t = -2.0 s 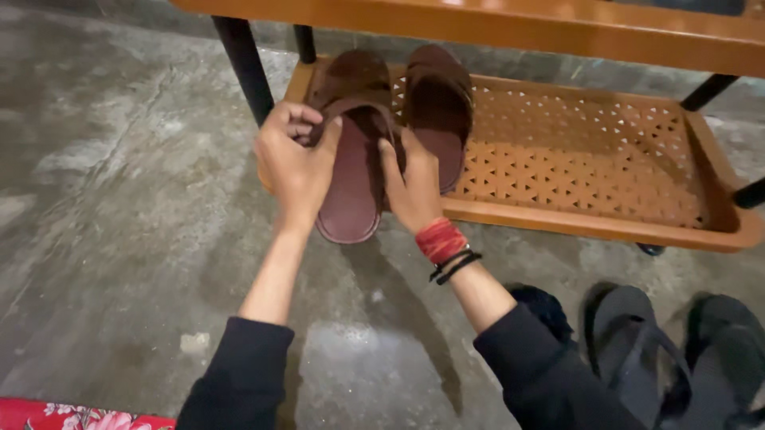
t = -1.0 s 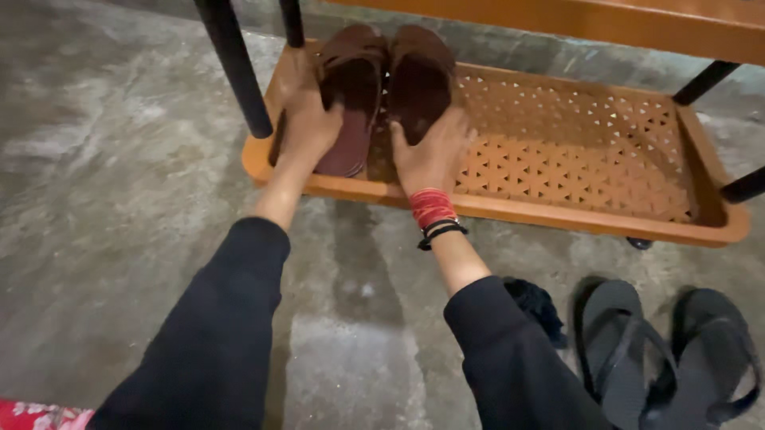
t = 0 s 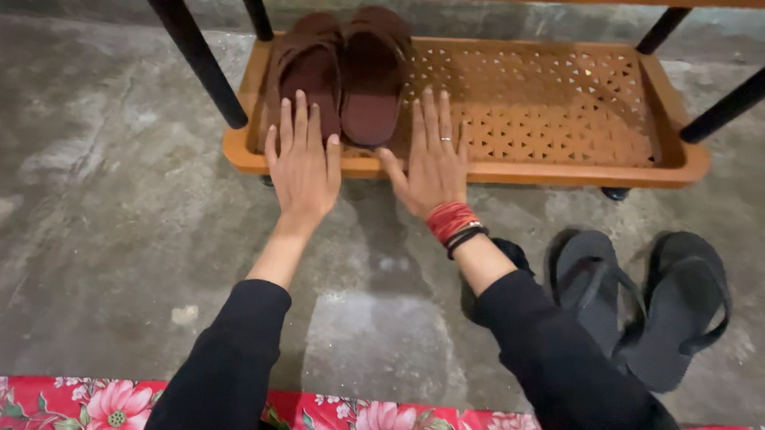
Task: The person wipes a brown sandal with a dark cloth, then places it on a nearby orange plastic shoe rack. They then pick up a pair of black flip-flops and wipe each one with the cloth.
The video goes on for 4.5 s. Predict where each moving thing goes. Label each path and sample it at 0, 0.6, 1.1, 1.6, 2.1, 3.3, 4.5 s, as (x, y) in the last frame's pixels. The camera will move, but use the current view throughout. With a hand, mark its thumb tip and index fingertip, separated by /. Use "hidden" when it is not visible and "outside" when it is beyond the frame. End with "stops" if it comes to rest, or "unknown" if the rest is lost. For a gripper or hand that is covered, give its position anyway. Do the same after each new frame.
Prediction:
dark cloth: (508, 257) (508, 257) (508, 257) (508, 257) (506, 246) (553, 229) (460, 323)
black flip-flop: (591, 299) (591, 299) (591, 299) (553, 303) (545, 296) (485, 278) (457, 250)
left hand: (333, 139)/(312, 106) (353, 162)/(333, 131) (458, 254)/(437, 206) (468, 305)/(467, 244) (488, 278)/(477, 228) (487, 271)/(483, 253) (440, 231)/(438, 234)
right hand: (382, 153)/(421, 101) (488, 195)/(520, 145) (524, 223)/(543, 187) (562, 285)/(566, 264) (562, 276)/(555, 275) (540, 251)/(549, 221) (474, 357)/(455, 335)

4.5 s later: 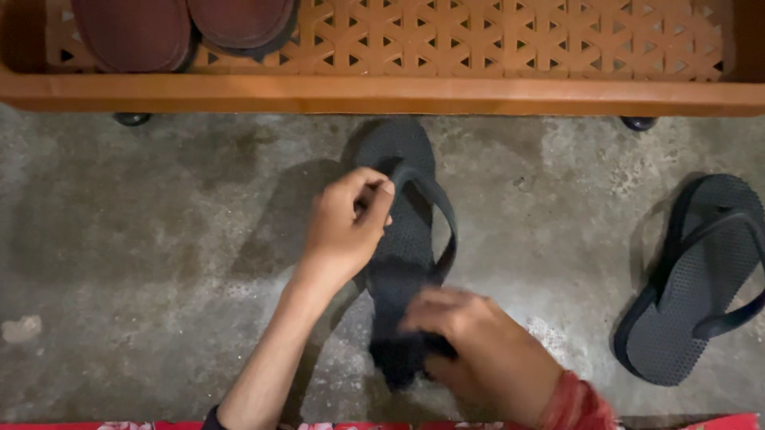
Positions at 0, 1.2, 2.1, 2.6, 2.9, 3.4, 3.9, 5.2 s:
dark cloth: (406, 349) (543, 212) (487, 247) (491, 259) (396, 322) (480, 228) (456, 256) (440, 268)
black flip-flop: (402, 239) (386, 280) (375, 278) (379, 276) (386, 270) (382, 273) (377, 278) (387, 279)
left hand: (391, 186)/(389, 189) (432, 265)/(400, 217) (398, 246)/(406, 214) (396, 248)/(405, 215) (394, 248)/(408, 212) (395, 247)/(406, 214) (397, 247)/(409, 215) (405, 247)/(401, 215)
right hand: (434, 363)/(409, 334) (548, 224)/(554, 185) (502, 274)/(508, 231) (501, 261)/(513, 227) (426, 349)/(415, 306) (479, 268)/(470, 234) (454, 285)/(485, 193) (452, 299)/(455, 254)

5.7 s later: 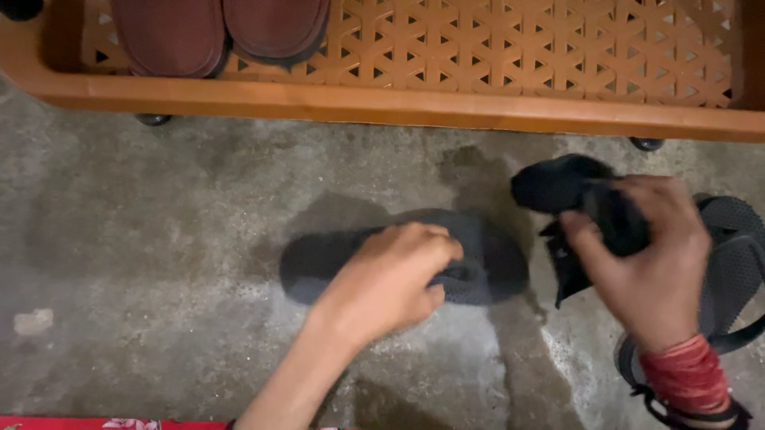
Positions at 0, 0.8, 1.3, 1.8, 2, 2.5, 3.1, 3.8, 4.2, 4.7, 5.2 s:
dark cloth: (586, 215) (487, 273) (518, 270) (556, 254) (538, 249) (458, 270) (466, 266) (509, 345) (465, 269) (491, 361) (460, 274)
black flip-flop: (406, 260) (412, 285) (417, 288) (418, 298) (415, 301) (452, 282) (449, 266) (453, 263) (452, 257) stops
left hand: (428, 294)/(449, 261) (435, 302)/(446, 282) (440, 299)/(449, 275) (460, 290)/(452, 250) (448, 265)/(427, 253) (446, 237)/(430, 241) (445, 227)/(424, 236) (443, 224)/(423, 234) stops
right hand: (570, 218)/(600, 200) (493, 305)/(481, 261) (524, 290)/(518, 249) (569, 269)/(572, 231) (545, 262)/(548, 223) (474, 315)/(462, 266) (453, 305)/(470, 229) (497, 343)/(485, 309) (457, 313)/(463, 253) (497, 379)/(471, 342) (450, 304)/(453, 249)

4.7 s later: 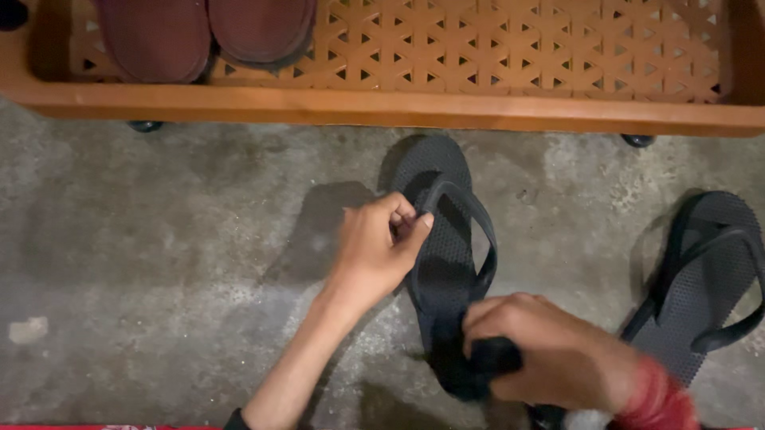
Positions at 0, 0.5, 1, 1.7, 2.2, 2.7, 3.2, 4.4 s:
dark cloth: (484, 361) (452, 275) (487, 270) (453, 308) (454, 313) (531, 236) (464, 243) (478, 338)
black flip-flop: (445, 260) (443, 256) (448, 257) (448, 260) (446, 262) (449, 271) (452, 288) (450, 289)
left hand: (430, 217)/(413, 230) (433, 222)/(415, 234) (434, 228)/(414, 239) (431, 228)/(414, 238) (430, 230)/(416, 230) (434, 238)/(426, 213) (429, 211)/(438, 216) (440, 216)/(451, 225)
right hand: (490, 379)/(464, 343) (442, 305)/(444, 250) (482, 294)/(477, 246) (457, 337)/(450, 296) (465, 344)/(451, 302) (527, 243)/(549, 207) (462, 306)/(456, 248) (491, 365)/(482, 333)

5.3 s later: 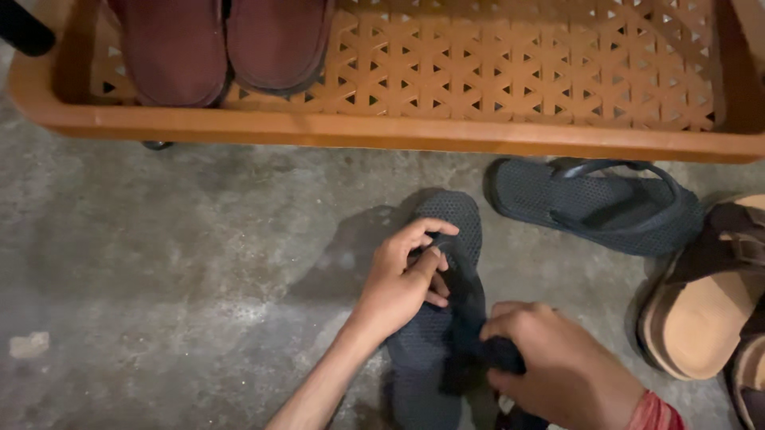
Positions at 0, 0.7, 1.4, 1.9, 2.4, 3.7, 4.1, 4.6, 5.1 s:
dark cloth: (493, 356) (524, 238) (423, 372) (487, 268) (491, 268) (519, 269) (490, 285) (488, 273) (457, 306)
black flip-flop: (435, 313) (429, 313) (412, 317) (407, 323) (412, 325) (416, 326) (419, 322) (425, 341) (395, 326)
left hand: (435, 254)/(454, 233) (472, 301)/(442, 253) (430, 284)/(442, 256) (435, 284)/(440, 251) (437, 279)/(440, 250) (452, 285)/(437, 250) (454, 292)/(437, 251) (428, 326)/(457, 307) (381, 277)/(402, 260)
right hand: (497, 382)/(488, 356) (522, 271)/(544, 233) (445, 387)/(426, 349) (498, 291)/(501, 249) (484, 320)/(477, 265) (515, 289)/(541, 234) (493, 311)/(503, 261) (490, 295)/(486, 239) (458, 343)/(444, 292)

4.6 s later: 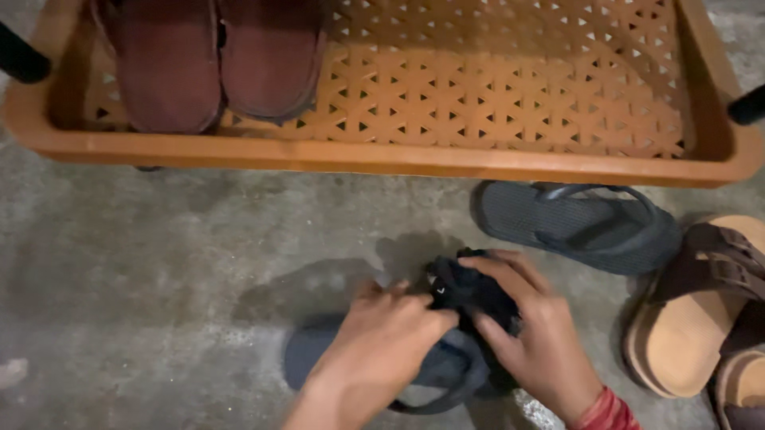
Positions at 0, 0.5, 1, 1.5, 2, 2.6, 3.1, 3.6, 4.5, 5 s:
dark cloth: (473, 293) (444, 326) (494, 383) (500, 288) (500, 277) (495, 282) (495, 324) (420, 342) (429, 344) (404, 312)
black flip-flop: (412, 362) (382, 347) (386, 347) (391, 311) (392, 305) (396, 326) (400, 319) (417, 316) (420, 320) (390, 290)
left hand: (416, 346)/(444, 327) (369, 297)/(390, 280) (370, 290)/(386, 277) (365, 266)/(366, 253) (367, 265)/(361, 254) (363, 285)/(355, 283) (365, 288)/(353, 286) (384, 331)/(375, 314) (386, 328)/(415, 303) (389, 356)/(396, 263)
right hand: (476, 315)/(471, 260) (445, 363)/(431, 312) (514, 408)/(494, 363) (499, 306)/(509, 265) (501, 297)/(517, 259) (498, 308)/(510, 274) (491, 348)/(488, 304) (421, 363)/(424, 318) (451, 376)/(431, 326) (421, 353)/(420, 293)

